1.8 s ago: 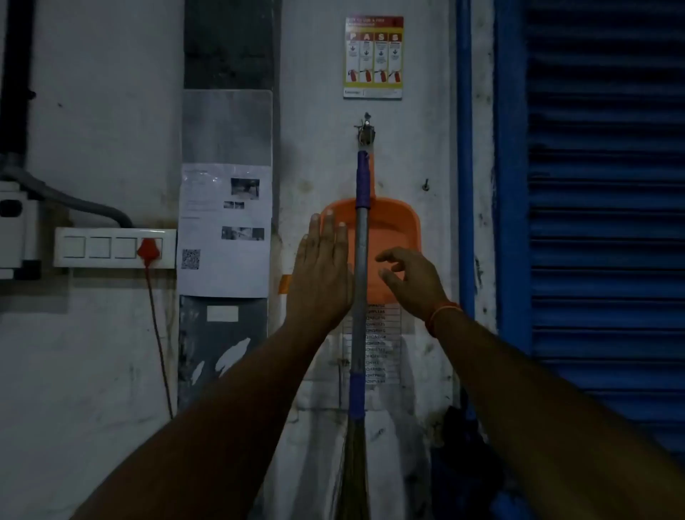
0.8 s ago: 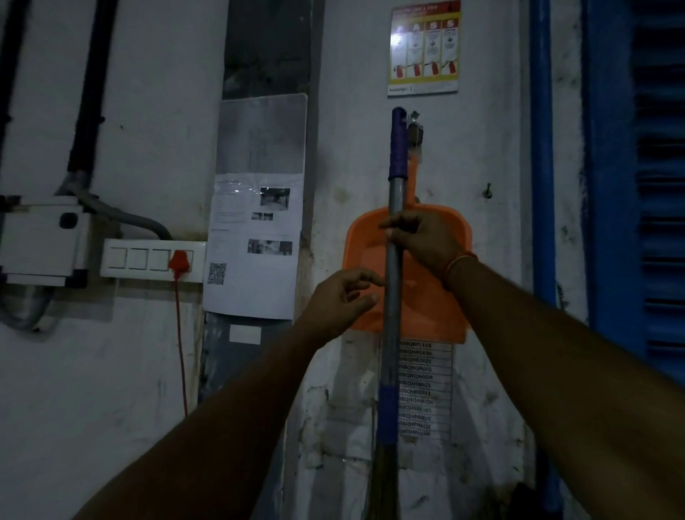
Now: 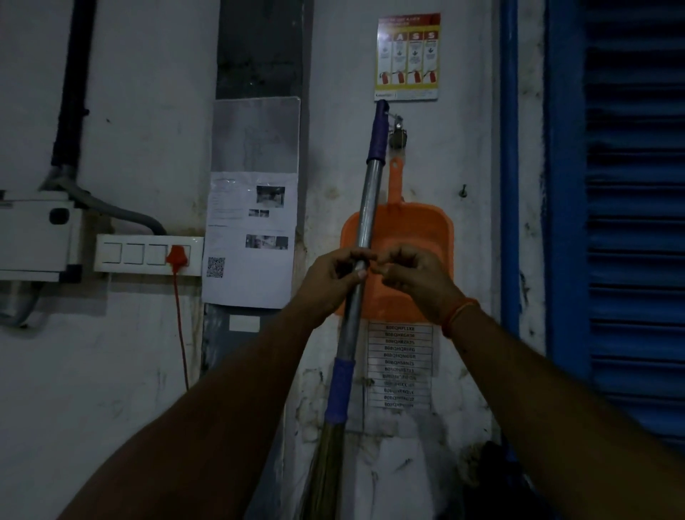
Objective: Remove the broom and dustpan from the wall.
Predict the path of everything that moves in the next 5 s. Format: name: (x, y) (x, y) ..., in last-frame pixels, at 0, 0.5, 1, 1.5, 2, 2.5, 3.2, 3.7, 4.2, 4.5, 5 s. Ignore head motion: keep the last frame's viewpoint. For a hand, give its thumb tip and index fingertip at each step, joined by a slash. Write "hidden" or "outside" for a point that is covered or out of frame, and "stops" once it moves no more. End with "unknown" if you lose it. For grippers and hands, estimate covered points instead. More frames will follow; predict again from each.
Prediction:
grass broom with purple and silver handle: (340, 390) (324, 404) (312, 398) (368, 337) (374, 302) (367, 345) (388, 339) (409, 346) (439, 346) (494, 312) (515, 268)
left hand: (362, 273)/(372, 255) (361, 260)/(369, 242) (349, 258)/(360, 237) (350, 359)/(358, 341) (355, 358)/(368, 347) (338, 365)/(357, 370) (393, 452)/(401, 426) (416, 456)/(433, 435) (415, 401)/(429, 393) (406, 284)/(421, 279) (406, 204)/(410, 195)
right hand: (383, 272)/(379, 263) (350, 344)/(342, 332) (329, 341)/(326, 328) (373, 288)/(365, 275) (394, 266)/(396, 258) (400, 354)/(387, 356) (386, 345)/(384, 334) (409, 302)/(401, 287) (431, 292)/(419, 286) (479, 257)/(464, 250) (491, 227)/(477, 220)

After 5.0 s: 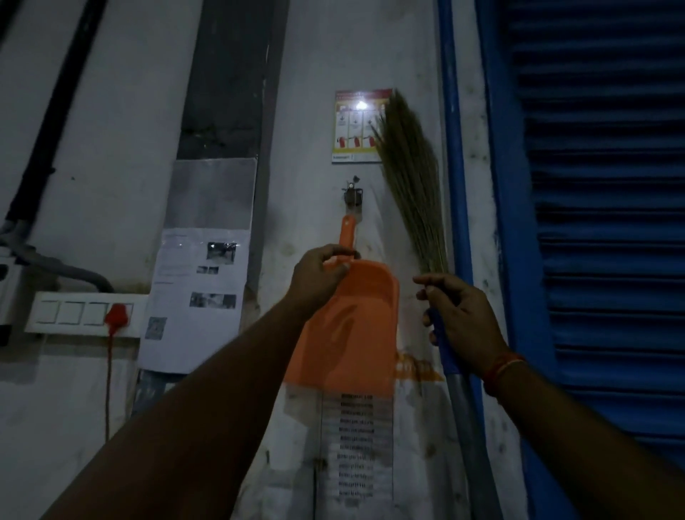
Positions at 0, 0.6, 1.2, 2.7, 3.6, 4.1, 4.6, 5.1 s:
grass broom with purple and silver handle: (446, 338) (428, 324) (430, 318) outside outside outside outside outside
orange plastic dustpan: (346, 324) (348, 324) (359, 253) (45, 424) (85, 394) outside outside hidden
left hand: (350, 262)/(354, 253) (352, 249)/(359, 235) (347, 181)/(352, 163) outside outside outside outside unknown
right hand: (432, 289)/(417, 281) (419, 279)/(408, 274) (423, 275)/(412, 269) outside/(93, 473) (181, 498)/(158, 468) outside outside outside

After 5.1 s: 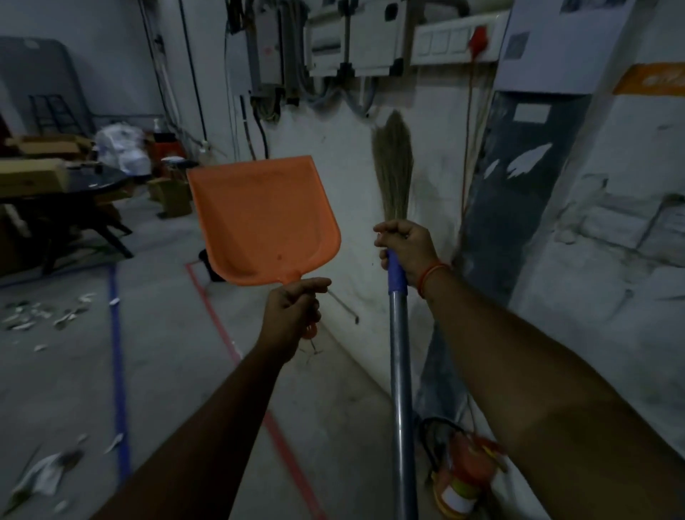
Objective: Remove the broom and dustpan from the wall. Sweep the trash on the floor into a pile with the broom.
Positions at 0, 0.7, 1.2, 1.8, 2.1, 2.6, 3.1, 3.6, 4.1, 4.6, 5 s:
grass broom with purple and silver handle: (397, 270) (357, 371) (337, 381) (304, 388) (284, 399) (275, 392) (270, 424) (267, 455) (228, 507) outside outside
orange plastic dustpan: (267, 222) (232, 304) (208, 354) (175, 375) (161, 383) (151, 398) (136, 432) (109, 510) outside outside outside
left hand: (307, 297)/(326, 285) (270, 370)/(289, 361) (245, 414)/(264, 403) (217, 437)/(236, 420) (204, 443)/(224, 426) (194, 458)/(212, 439) (185, 493)/(205, 473) outside outside outside outside
right hand: (380, 242)/(376, 235) (344, 368)/(347, 334) (328, 384)/(336, 364) (303, 394)/(292, 380) (291, 421)/(281, 408) (280, 443)/(272, 430) (284, 479)/(275, 464) outside outside outside outside

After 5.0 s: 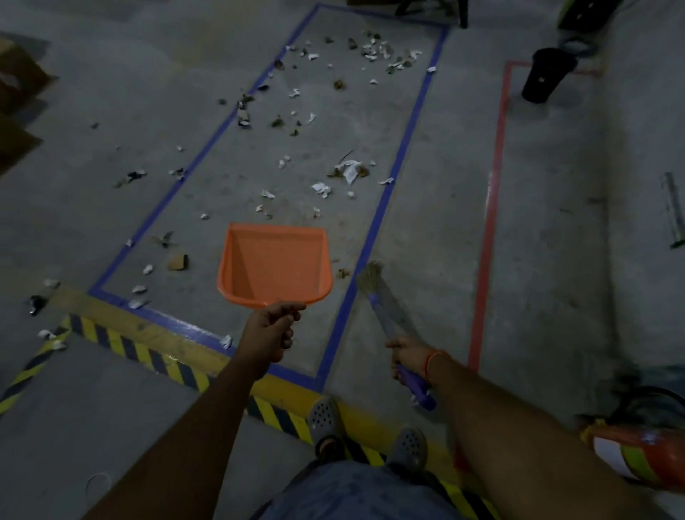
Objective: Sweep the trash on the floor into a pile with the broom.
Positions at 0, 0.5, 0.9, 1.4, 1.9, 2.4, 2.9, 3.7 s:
grass broom with purple and silver handle: (375, 300) (326, 262) (302, 258) (314, 317) (347, 243) (282, 312) (275, 310) (262, 369)
orange plastic dustpan: (276, 265) (229, 250) (195, 257) (213, 300) (215, 317) (182, 355) (110, 404) (98, 445)
left hand: (287, 317)/(301, 310) (248, 303)/(262, 292) (231, 304)/(242, 292) (265, 332)/(271, 318) (273, 351)/(277, 334) (249, 382)/(252, 363) (193, 418)/(196, 398) (186, 453)/(187, 429)
right hand: (398, 360)/(387, 349) (377, 339)/(362, 325) (367, 307)/(360, 312) (394, 317)/(388, 327) (392, 289)/(385, 290) (357, 326)/(353, 336) (318, 344)/(316, 339) (325, 378)/(320, 379)

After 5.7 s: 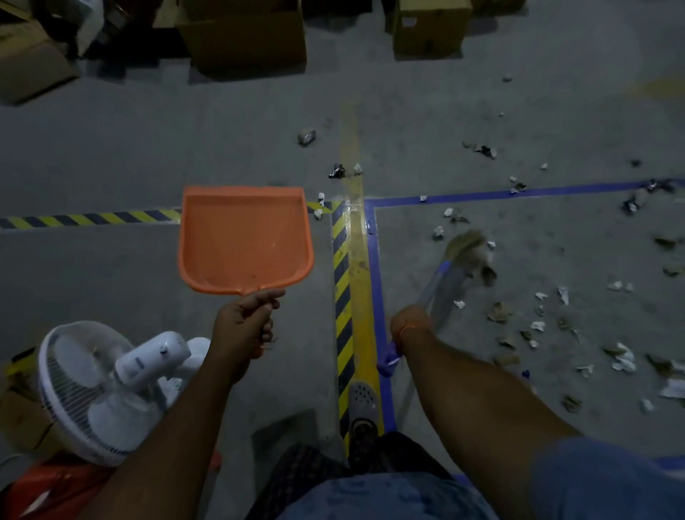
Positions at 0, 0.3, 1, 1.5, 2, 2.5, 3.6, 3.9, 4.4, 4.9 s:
grass broom with purple and silver handle: (444, 268) (357, 215) (344, 188) (274, 96) (274, 85) (274, 70) (274, 113) (328, 143) (332, 169) (375, 184)
orange plastic dustpan: (246, 239) (208, 202) (166, 136) (174, 82) (180, 56) (180, 26) (217, 21) (224, 26) (272, 38) (308, 53)
black and silver crumpled wrapper: (337, 172) (337, 172) (337, 172) (337, 172) (337, 172) (337, 172) (337, 172) (353, 119) (442, 156) (540, 260)
gray crumpled scrap: (307, 137) (307, 137) (307, 137) (307, 137) (304, 114) (297, 71) (536, 225) stops
square brown cardboard scrap: (488, 276) (524, 284) stops
left hand: (267, 307)/(281, 294) (231, 267)/(245, 256) (180, 192)/(192, 184) (189, 136)/(200, 126) (196, 104)/(204, 92) (193, 76)/(202, 67) (205, 64)/(216, 61) (212, 74)/(223, 68) (253, 93)/(264, 89) (282, 105)/(295, 103)
right hand: (395, 320)/(396, 318) (345, 290)/(340, 285) (293, 233)/(297, 235) (263, 155)/(261, 153) (257, 110)/(262, 115) (248, 115)/(250, 119) (256, 159)/(256, 161) (289, 172)/(295, 179) (308, 205)/(314, 210) (334, 240)/(337, 239)

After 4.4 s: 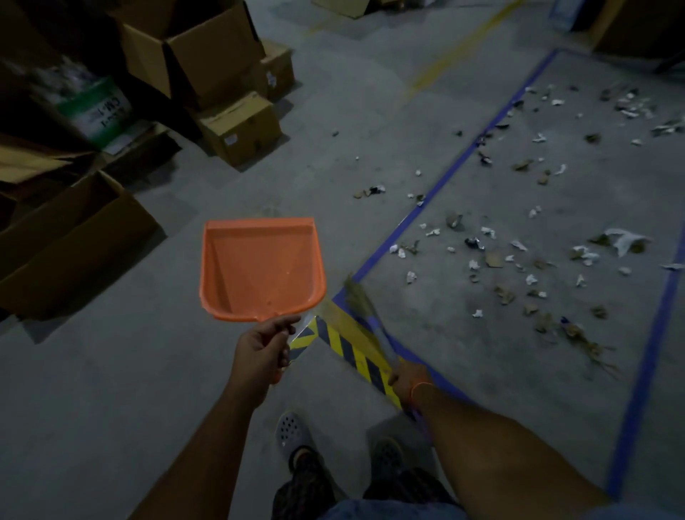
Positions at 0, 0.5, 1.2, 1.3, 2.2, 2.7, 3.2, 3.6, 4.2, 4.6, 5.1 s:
grass broom with purple and silver handle: (374, 323) (427, 304) (427, 271) (405, 270) (383, 193) (444, 148) (361, 143) (429, 135) (352, 103) (353, 107) (361, 66)
orange plastic dustpan: (262, 268) (316, 256) (322, 235) (322, 228) (326, 128) (332, 85) (322, 79) (328, 70) (314, 59) (290, 59) (287, 38)
gray crumpled scrap: (455, 222) (455, 222) (455, 222) (455, 222) (455, 222) (463, 173) (475, 91) (504, 178) stops
left hand: (282, 334)/(297, 322) (325, 320)/(342, 309) (329, 299)/(344, 289) (330, 290)/(345, 280) (327, 171)/(338, 165) (335, 126)/(345, 120) (325, 114)/(333, 110) (328, 104)/(337, 100) (315, 92)/(323, 86) (292, 90)/(301, 85) (293, 67)/(300, 61)
right hand: (393, 377)/(394, 373) (453, 386)/(445, 381) (429, 347)/(426, 347) (416, 339)/(412, 336) (387, 235)/(387, 244) (416, 194)/(416, 196) (362, 178)/(361, 182) (410, 157)/(414, 164) (350, 139)/(347, 143) (343, 129)/(344, 135) (343, 98)/(343, 102)

